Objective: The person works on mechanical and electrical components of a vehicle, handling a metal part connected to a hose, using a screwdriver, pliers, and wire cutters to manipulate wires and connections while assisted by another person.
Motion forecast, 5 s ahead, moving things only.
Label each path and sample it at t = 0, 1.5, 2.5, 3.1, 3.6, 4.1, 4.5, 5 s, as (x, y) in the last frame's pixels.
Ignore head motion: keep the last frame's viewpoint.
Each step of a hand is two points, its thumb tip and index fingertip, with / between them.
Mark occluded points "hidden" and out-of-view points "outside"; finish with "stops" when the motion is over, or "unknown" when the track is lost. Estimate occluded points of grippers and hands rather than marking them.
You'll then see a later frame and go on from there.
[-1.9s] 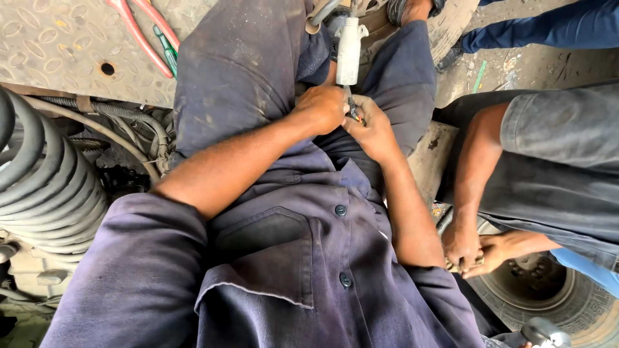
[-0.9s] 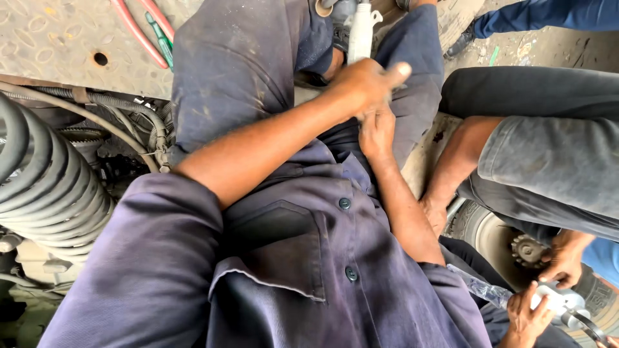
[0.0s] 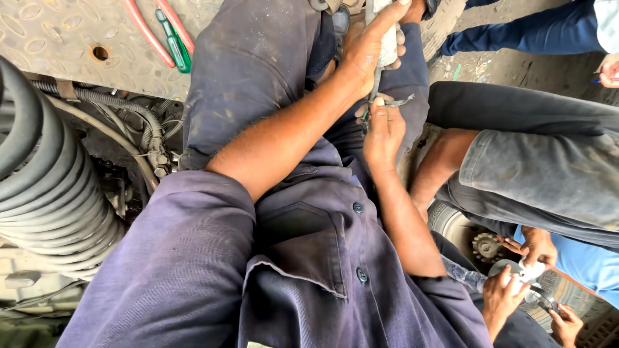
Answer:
grey cable with metal plug housing and wired connector: (376, 79) (459, 254) (451, 203) (418, 109) (403, 93) (409, 122) (399, 78) (403, 67)
left hand: (402, 9)/(402, 24) (437, 205)/(464, 207) (408, 151)/(461, 156) (409, 77)/(440, 59) (398, 69)/(399, 67) (410, 106)/(412, 101) (424, 40)/(401, 44) (421, 34)/(397, 38)
right hand: (378, 102)/(366, 104) (492, 286)/(521, 270) (492, 261)/(505, 232) (405, 130)/(408, 96) (416, 92)/(413, 97) (421, 87)/(415, 86) (389, 102)/(394, 94) (408, 97)/(420, 79)

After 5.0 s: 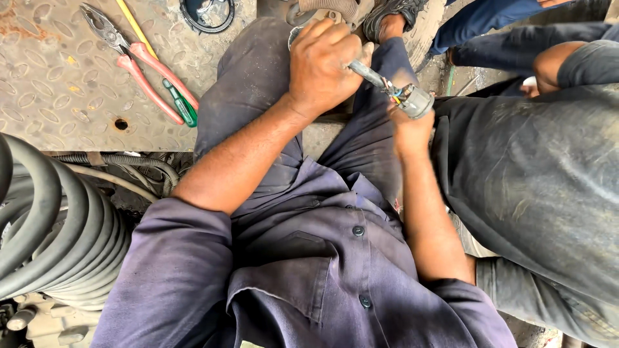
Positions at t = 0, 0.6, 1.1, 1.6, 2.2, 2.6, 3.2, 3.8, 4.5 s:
grey cable with metal plug housing and wired connector: (372, 77) (377, 80) (374, 97) (369, 96) (367, 93) (362, 96) (364, 84) (366, 97) (386, 93)
red-handled pliers: (133, 58) (133, 58) (133, 58) (133, 58) (133, 58) (133, 58) (133, 58) (133, 58) (132, 41)
left hand: (371, 48)/(349, 57) (360, 58)/(370, 48) (362, 115)/(363, 111) (359, 115)/(358, 112) (363, 126)/(356, 121) (355, 118)/(352, 110) (359, 126)/(353, 111) (224, 30)/(218, 18) (134, 33)/(111, 22)
right hand: (391, 101)/(399, 82) (378, 111)/(387, 89) (368, 129)/(364, 108) (354, 136)/(368, 104) (359, 131)/(368, 103) (351, 132)/(363, 107) (353, 136)/(364, 109) (347, 137)/(357, 117) (367, 127)/(376, 106)

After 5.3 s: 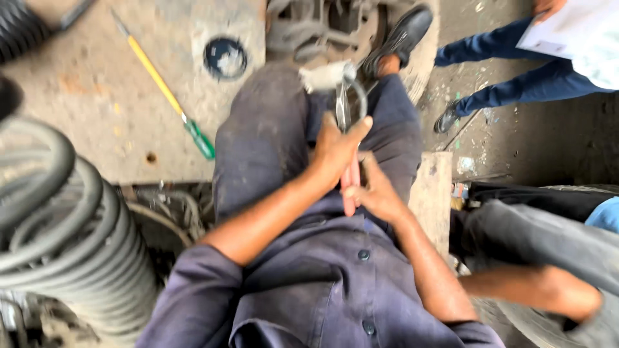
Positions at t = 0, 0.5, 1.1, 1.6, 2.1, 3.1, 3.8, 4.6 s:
grey cable with metal plug housing and wired connector: (362, 106) (361, 121) (352, 127) (356, 123) (357, 119) (361, 115) (360, 119) (359, 125)
red-handled pliers: (347, 150) (349, 148) (383, 155) (389, 173) (392, 178) (379, 174) (390, 173) (389, 173)
left hand: (368, 118)/(344, 116) (347, 118)/(357, 126) (354, 142)/(354, 121) (359, 152)/(363, 118) (361, 155)/(358, 112) (341, 145)/(352, 117) (348, 147)/(353, 115) (365, 160)/(356, 133)
right hand: (344, 185)/(349, 158) (344, 187)/(347, 156) (374, 188)/(363, 156) (375, 196)/(373, 182) (394, 211)/(386, 193) (393, 206)/(380, 189) (404, 208)/(392, 194) (403, 192)/(398, 183)

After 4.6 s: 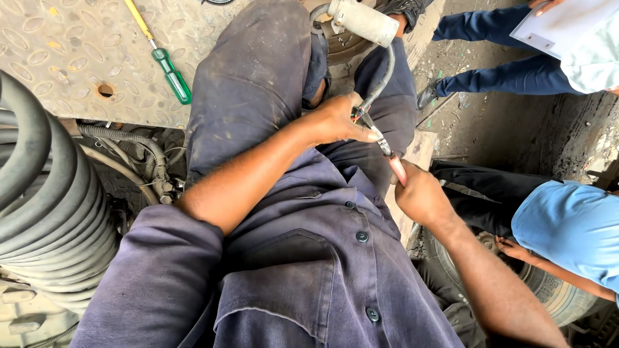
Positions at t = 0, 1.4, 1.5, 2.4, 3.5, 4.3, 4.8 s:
grey cable with metal plug housing and wired connector: (370, 100) (369, 110) (377, 117) (372, 126) (371, 129) (367, 112) (369, 102)
red-handled pliers: (392, 158) (380, 178) (390, 191) (388, 191) (388, 183) (375, 138) (394, 144)
left hand: (372, 140)/(364, 108) (370, 143)/(370, 120) (369, 154)/(373, 128) (366, 176)/(368, 133) (377, 173)/(382, 145) (374, 141)/(372, 111) (359, 121)/(356, 105)
right hand: (401, 180)/(396, 169) (379, 208)/(373, 204) (386, 222)/(378, 216) (386, 226)/(376, 191) (388, 193)/(393, 181) (371, 154)/(387, 149) (376, 168)/(372, 154)

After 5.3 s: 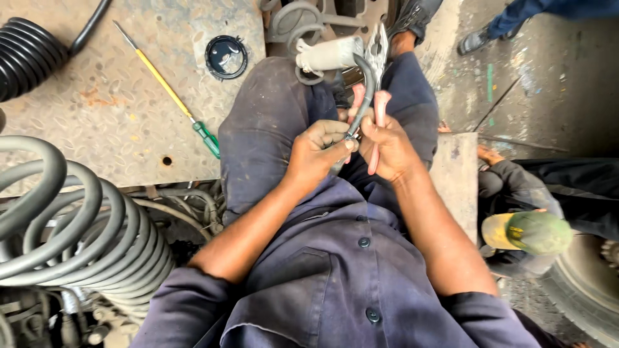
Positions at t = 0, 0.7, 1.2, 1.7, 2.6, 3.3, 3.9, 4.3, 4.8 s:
grey cable with metal plug housing and wired connector: (358, 119) (336, 111) (351, 108) (362, 114) (326, 126) (328, 147) (343, 141) (338, 135) (339, 132)
red-handled pliers: (372, 95) (381, 105) (325, 133) (176, 101) (159, 123) stops
left hand: (351, 142)/(351, 129) (337, 134)/(331, 114) (336, 127)/(343, 126) (188, 112)/(204, 130) (308, 57)/(330, 76) (308, 79)/(347, 100) (319, 70)/(354, 91) (326, 66)/(352, 91) (320, 70)/(345, 92)
right hand: (366, 119)/(353, 112) (361, 140)/(361, 109) (339, 171)/(346, 154) (352, 144)/(349, 121) (326, 159)/(337, 134) (328, 164)/(322, 165) (404, 118)/(406, 110) (426, 121)/(435, 107) (338, 166)/(347, 143)

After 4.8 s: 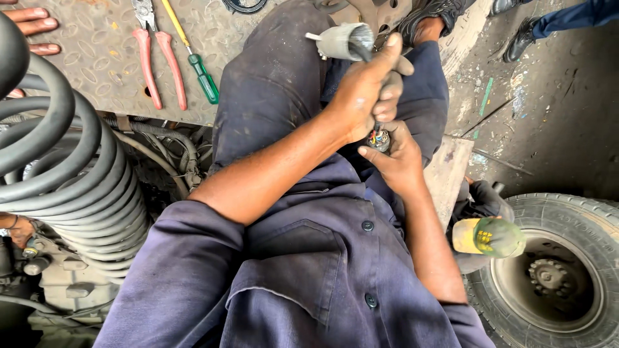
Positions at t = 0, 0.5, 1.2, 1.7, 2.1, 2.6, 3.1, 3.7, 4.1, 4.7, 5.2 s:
grey cable with metal plug housing and wired connector: (377, 114) (367, 117) (369, 113) (371, 112) (372, 111) (376, 119) (395, 117) (390, 129) (394, 132) (409, 127) (409, 126)
left hand: (392, 39)/(405, 73) (364, 53)/(383, 59) (380, 88)/(378, 88) (375, 138)/(376, 129) (371, 123)/(376, 132) (372, 148)/(372, 142) (379, 143)/(378, 134) (386, 118)/(387, 119) (415, 121)/(406, 108) (460, 96)/(445, 89) (464, 93)/(450, 79)
right hand: (360, 149)/(374, 127) (365, 132)/(391, 125) (369, 134)/(393, 128) (370, 135)/(393, 125) (375, 140)/(394, 128) (364, 145)/(383, 124) (373, 159)/(371, 135) (372, 170)/(371, 149) (372, 149)/(396, 128) (378, 147)/(392, 132) (372, 152)/(383, 133)

